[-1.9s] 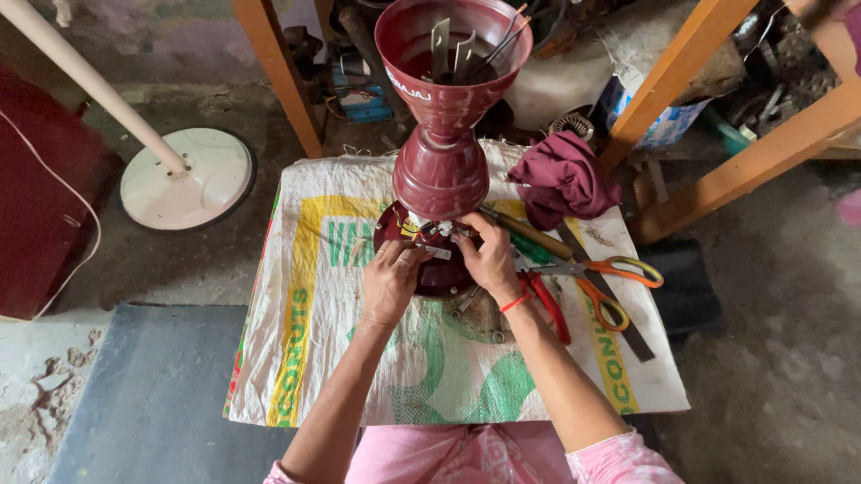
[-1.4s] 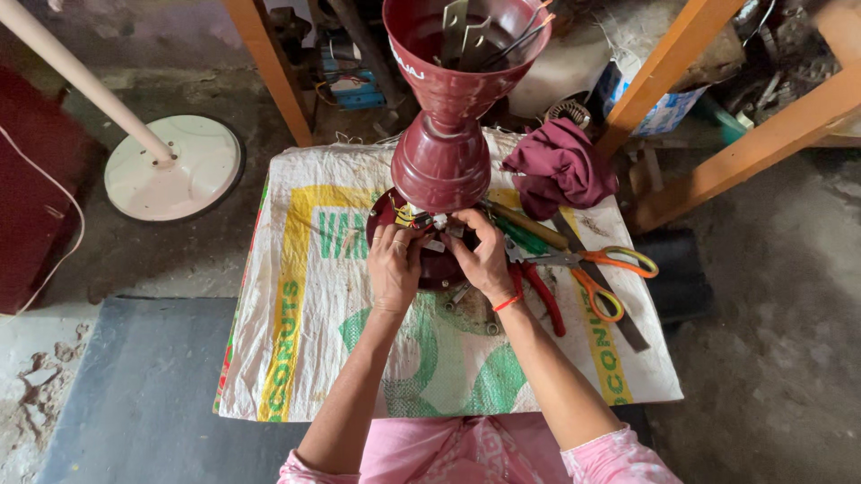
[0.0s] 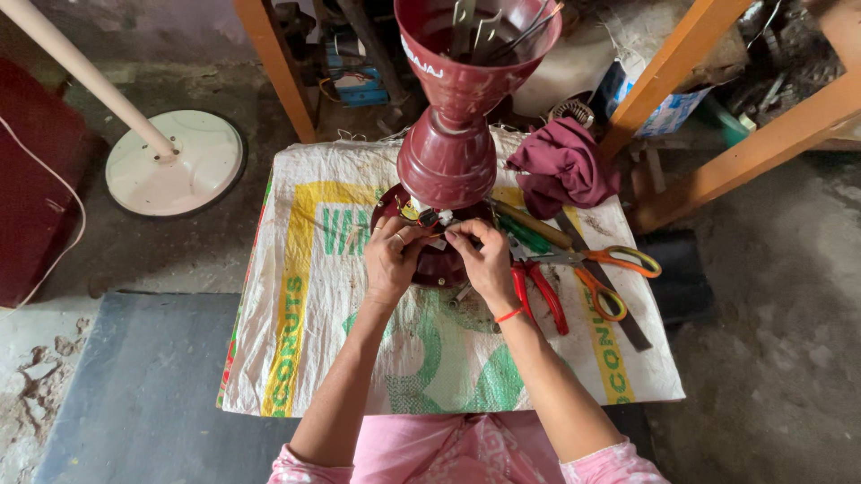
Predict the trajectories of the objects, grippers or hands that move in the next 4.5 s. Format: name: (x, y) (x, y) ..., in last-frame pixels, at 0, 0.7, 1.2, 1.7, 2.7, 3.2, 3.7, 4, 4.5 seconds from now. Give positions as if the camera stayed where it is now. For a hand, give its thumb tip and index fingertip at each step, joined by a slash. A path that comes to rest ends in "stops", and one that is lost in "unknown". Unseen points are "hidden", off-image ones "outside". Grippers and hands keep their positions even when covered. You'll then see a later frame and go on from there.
maroon ceiling fan motor with downrod and canopies: (447, 167) (442, 163) (440, 165) (416, 119) stops
left hand: (427, 239)/(426, 228) (442, 209)/(419, 170) (474, 178)/(460, 121) (441, 137)/(432, 110) (430, 130)/(433, 120) stops
right hand: (450, 235)/(452, 234) (497, 265)/(505, 233) (495, 275)/(507, 244) (517, 260)/(520, 248) (479, 220)/(486, 211) (472, 216)/(482, 210) (463, 212)/(475, 208) (463, 210)/(469, 204) (458, 213)/(472, 201)

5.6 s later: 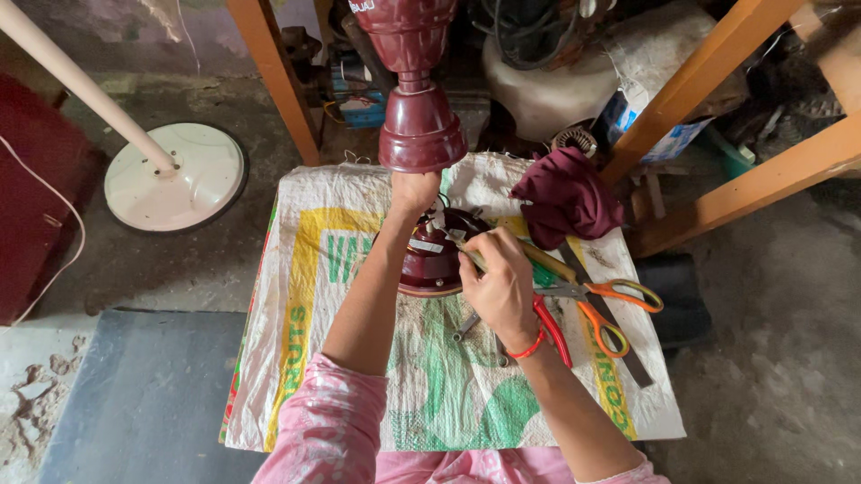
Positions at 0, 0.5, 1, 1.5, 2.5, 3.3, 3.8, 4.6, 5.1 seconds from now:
maroon ceiling fan motor with downrod and canopies: (421, 138) (420, 138) (418, 138) (418, 138) (434, 190) (436, 173) (438, 173) (438, 191) (446, 194)
small yellow screwdriver: (470, 253) (470, 251) (471, 247) (473, 250) (467, 279) (470, 279) (471, 281) (504, 280) (507, 304)
left hand: (436, 155)/(435, 143) (435, 155)/(434, 144) (434, 156)/(434, 149) (434, 157)/(435, 148) (383, 221)/(362, 200) (386, 217)/(379, 221) (386, 218)/(378, 223) (386, 216)/(377, 221) (378, 262)/(362, 246)
right hand: (461, 254)/(471, 250) (459, 256)/(473, 245) (458, 249)/(478, 244) (462, 249)/(476, 245) (471, 298)/(475, 294) (469, 293)/(473, 287) (469, 298)/(474, 288) (500, 285)/(512, 276) (482, 256)/(489, 237)

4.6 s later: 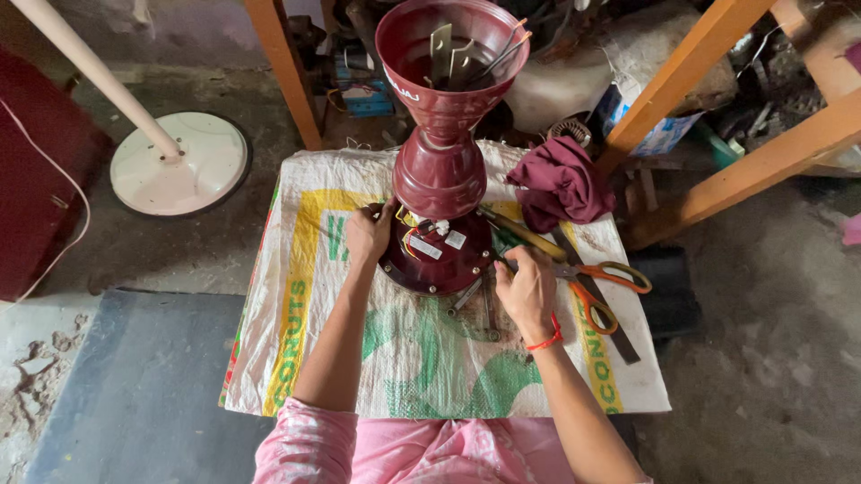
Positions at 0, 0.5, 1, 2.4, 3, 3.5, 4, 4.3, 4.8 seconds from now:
maroon ceiling fan motor with downrod and canopies: (440, 177) (447, 177) (429, 150) (424, 140) (426, 140) (422, 143) (428, 141) (431, 140) (434, 148)
small yellow screwdriver: (502, 262) (504, 285) (506, 308) stops
left hand: (390, 199)/(381, 206) (383, 239)/(368, 225) (376, 241)/(375, 233) (401, 250)/(390, 238) (422, 244)/(425, 230) (425, 232)/(424, 224) (425, 230)/(425, 224) (437, 231)/(433, 224) (437, 232)/(434, 225)
right hand: (498, 261)/(509, 253) (481, 234)/(487, 218) (480, 233)/(485, 230) (460, 229)/(472, 229) (464, 225)/(468, 221) (463, 230)/(474, 228) (465, 229)/(469, 223) stops

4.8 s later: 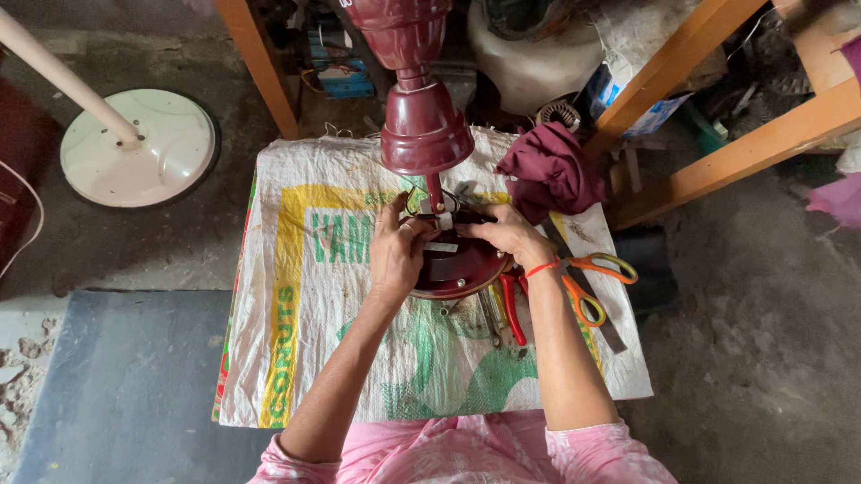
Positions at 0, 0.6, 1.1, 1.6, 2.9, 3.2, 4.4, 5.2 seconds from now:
left hand: (431, 233)/(427, 226) (427, 234)/(433, 224) (417, 234)/(431, 220) (419, 233)/(433, 220) (418, 231)/(437, 219) (422, 227)/(436, 223) (434, 220)/(433, 218) (442, 230)/(446, 220)
right hand: (459, 230)/(462, 214) (460, 227)/(466, 222) (462, 225)/(459, 213) (462, 227)/(465, 213) (467, 222)/(486, 212) (467, 222)/(478, 210) (468, 221)/(462, 204) (468, 224)/(466, 216)

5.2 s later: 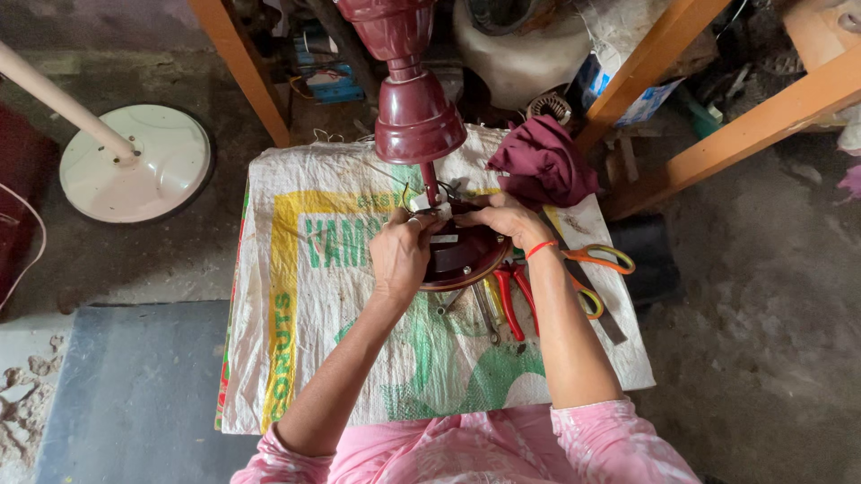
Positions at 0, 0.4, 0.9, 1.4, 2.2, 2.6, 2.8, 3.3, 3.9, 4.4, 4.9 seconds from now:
maroon ceiling fan motor with downrod and canopies: (420, 130) (416, 134) (420, 131) (427, 121) (422, 122) (403, 133) (407, 138) (399, 128) (384, 125) (388, 121) (402, 114)
left hand: (433, 229)/(436, 219) (424, 231)/(428, 216) (424, 220)/(421, 215) (435, 220)/(430, 215) (401, 239)/(399, 219) (420, 261)/(416, 239) (420, 261)/(415, 237) (415, 252)/(418, 233) (413, 245)/(413, 237) (406, 236)/(405, 229) (398, 240)/(400, 230)
right hand: (459, 221)/(458, 213) (460, 223)/(464, 216) (460, 223)/(461, 220) (461, 220)/(464, 218) (467, 214)/(469, 221) (471, 217)/(483, 200) (467, 218)/(474, 212) (438, 207)/(464, 184) (434, 197)/(455, 184) (433, 195)/(465, 190) (426, 197)/(419, 187)

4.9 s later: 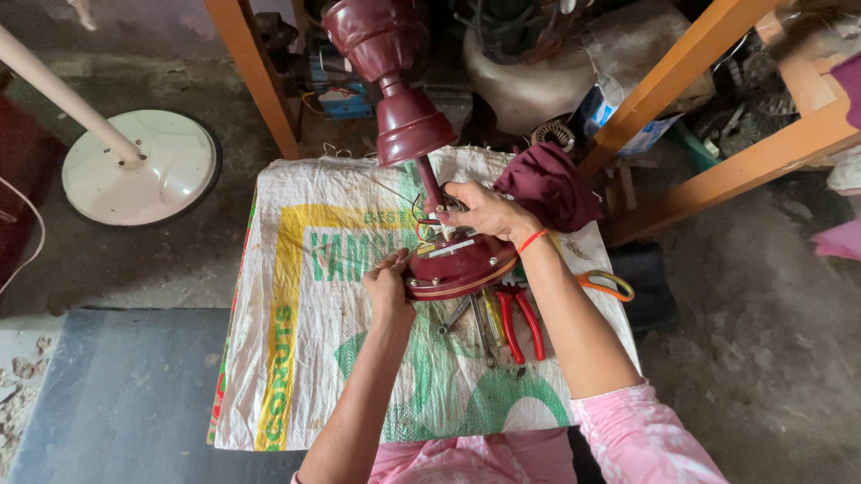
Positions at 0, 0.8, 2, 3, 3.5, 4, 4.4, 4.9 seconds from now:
maroon ceiling fan motor with downrod and canopies: (414, 136) (419, 127) (426, 126) (429, 123) (431, 125) (437, 130) stops
left hand: (402, 259)/(405, 249) (426, 239)/(429, 226) (431, 228)/(433, 219) (435, 227)/(434, 219) (432, 226)/(433, 219) (433, 213)/(432, 213) stops
right hand: (436, 220)/(428, 209) (439, 210)/(427, 202) (443, 206)/(431, 200) (446, 204)/(436, 197) (447, 206)/(435, 198) (443, 214)/(453, 186) (444, 213)/(443, 197) (447, 203)/(453, 198)

